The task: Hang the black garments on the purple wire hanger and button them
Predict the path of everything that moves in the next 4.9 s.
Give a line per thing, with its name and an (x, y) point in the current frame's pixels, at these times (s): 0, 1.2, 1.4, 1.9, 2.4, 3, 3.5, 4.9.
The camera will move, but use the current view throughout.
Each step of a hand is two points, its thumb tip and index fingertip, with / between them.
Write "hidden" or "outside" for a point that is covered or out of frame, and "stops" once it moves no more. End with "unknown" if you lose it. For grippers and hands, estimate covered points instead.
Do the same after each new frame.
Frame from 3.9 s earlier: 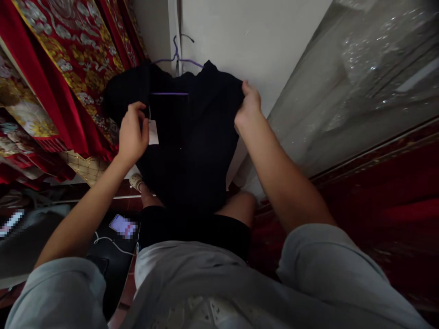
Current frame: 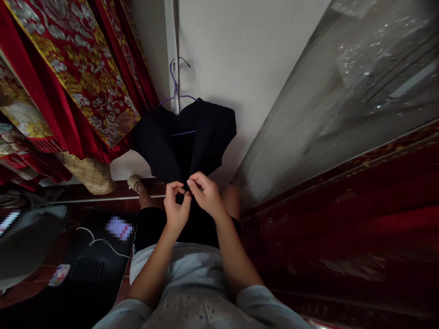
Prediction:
black short-sleeved garment: (185, 148) (182, 156) (183, 151) (176, 154) (173, 154) (173, 148) (181, 165) (187, 159)
left hand: (186, 192)/(182, 186) (185, 101)/(178, 105) (183, 99)/(178, 107) (164, 89)/(162, 104) (177, 112)/(169, 110) (142, 86)/(138, 85) (152, 163)/(149, 165) (169, 172)/(172, 152)
right hand: (187, 181)/(188, 185) (187, 103)/(187, 102) (185, 112)/(182, 111) (171, 112)/(167, 110) (178, 116)/(179, 123) (181, 158)/(183, 159) (188, 172)/(190, 175) (178, 110)/(178, 111)

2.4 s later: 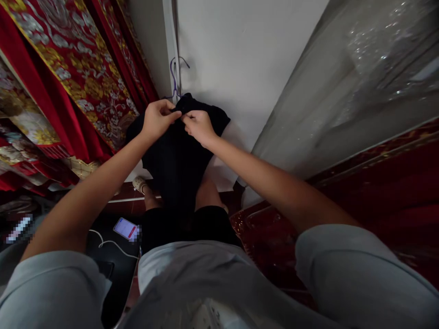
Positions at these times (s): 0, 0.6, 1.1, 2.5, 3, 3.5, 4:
black short-sleeved garment: (177, 154) (177, 148) (185, 164) (192, 158) (198, 159) (186, 167) (184, 168)
left hand: (180, 111)/(171, 110) (143, 87)/(140, 87) (157, 164)/(154, 166) (174, 173)/(177, 152) (184, 178)/(183, 177) (151, 176)/(141, 178) (157, 124)/(162, 115)
right hand: (181, 116)/(182, 122) (185, 158)/(188, 158) (193, 171)/(195, 175) (181, 109)/(181, 110) (184, 116)/(188, 114) (192, 128)/(195, 133) (203, 130)/(205, 138)

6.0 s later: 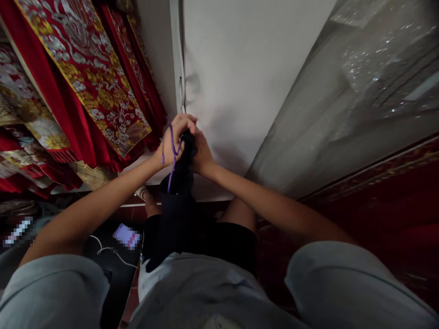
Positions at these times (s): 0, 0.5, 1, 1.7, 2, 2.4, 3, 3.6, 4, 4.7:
black short-sleeved garment: (178, 192) (184, 149) (185, 157) (195, 156) (204, 152) (193, 153) (196, 156) (202, 151) (200, 152) (197, 153)
purple wire hanger: (174, 160) (208, 94) (187, 102) (194, 105) stops
right hand: (182, 157)/(182, 129) (221, 124)/(234, 120) (211, 126)/(222, 103) (196, 189)/(202, 199) (198, 183)/(205, 194) (184, 206)/(187, 196) (201, 198)/(203, 197) (207, 197)/(208, 196) (202, 201)/(202, 198) (199, 203)/(198, 198)

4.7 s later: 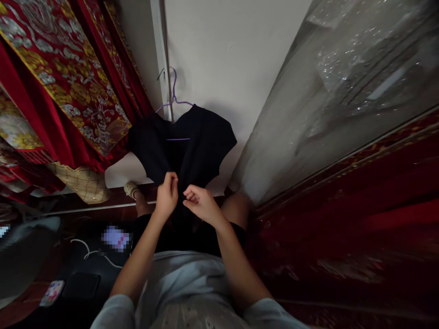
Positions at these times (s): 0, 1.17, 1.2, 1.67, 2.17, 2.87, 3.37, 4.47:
black short-sleeved garment: (182, 154) (178, 157) (178, 158) (180, 159) (178, 159) (176, 187) (174, 175) (180, 166)
left hand: (176, 179)/(178, 180) (179, 119)/(183, 117) (178, 119)/(182, 116) (178, 107)/(176, 104) (130, 164)/(137, 162) (165, 152)/(176, 162) (146, 175)/(151, 177) (143, 127)/(148, 123)
right hand: (185, 203)/(185, 198) (175, 113)/(177, 124) (175, 114)/(177, 125) (178, 134)/(178, 141) (186, 170)/(189, 173) (166, 159)/(160, 159) (176, 131)/(174, 126) (197, 136)/(203, 140)

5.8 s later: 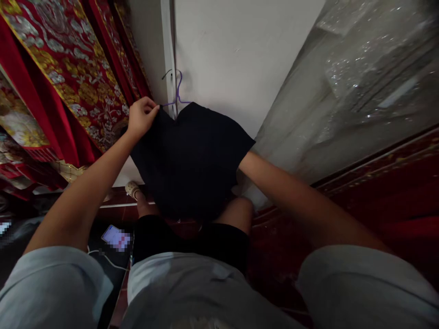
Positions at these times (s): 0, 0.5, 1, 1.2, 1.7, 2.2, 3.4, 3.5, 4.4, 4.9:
black short-sleeved garment: (191, 157) (198, 140) (142, 193) (151, 175) (180, 142) (188, 155) (178, 156) (178, 154) (180, 157) (183, 159)
purple wire hanger: (178, 101) (163, 118) (146, 136) (135, 123) (171, 75) (175, 104) stops
left hand: (162, 104)/(158, 107) (162, 85)/(163, 68) (156, 140)/(149, 149) (136, 124)/(133, 132) (156, 149)/(163, 133) (179, 184)/(177, 184) (179, 196)/(177, 190) (179, 196)/(177, 190) (180, 198)/(179, 199) (172, 196)/(175, 195)

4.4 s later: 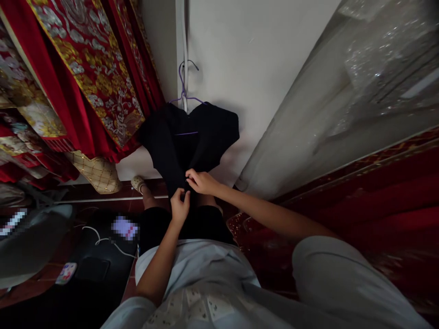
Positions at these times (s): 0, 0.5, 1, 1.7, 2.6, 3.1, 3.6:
left hand: (188, 191)/(187, 192) (181, 189)/(183, 188) (198, 189)/(197, 192) (194, 191)/(194, 194) (197, 108)/(196, 109) (183, 87)/(183, 98) (141, 152)/(145, 156)
right hand: (188, 180)/(185, 176) (185, 184)/(185, 184) (197, 134)/(197, 132) (204, 121)/(202, 121) (204, 104)/(204, 101) (199, 133)/(198, 130) (190, 162)/(190, 160)

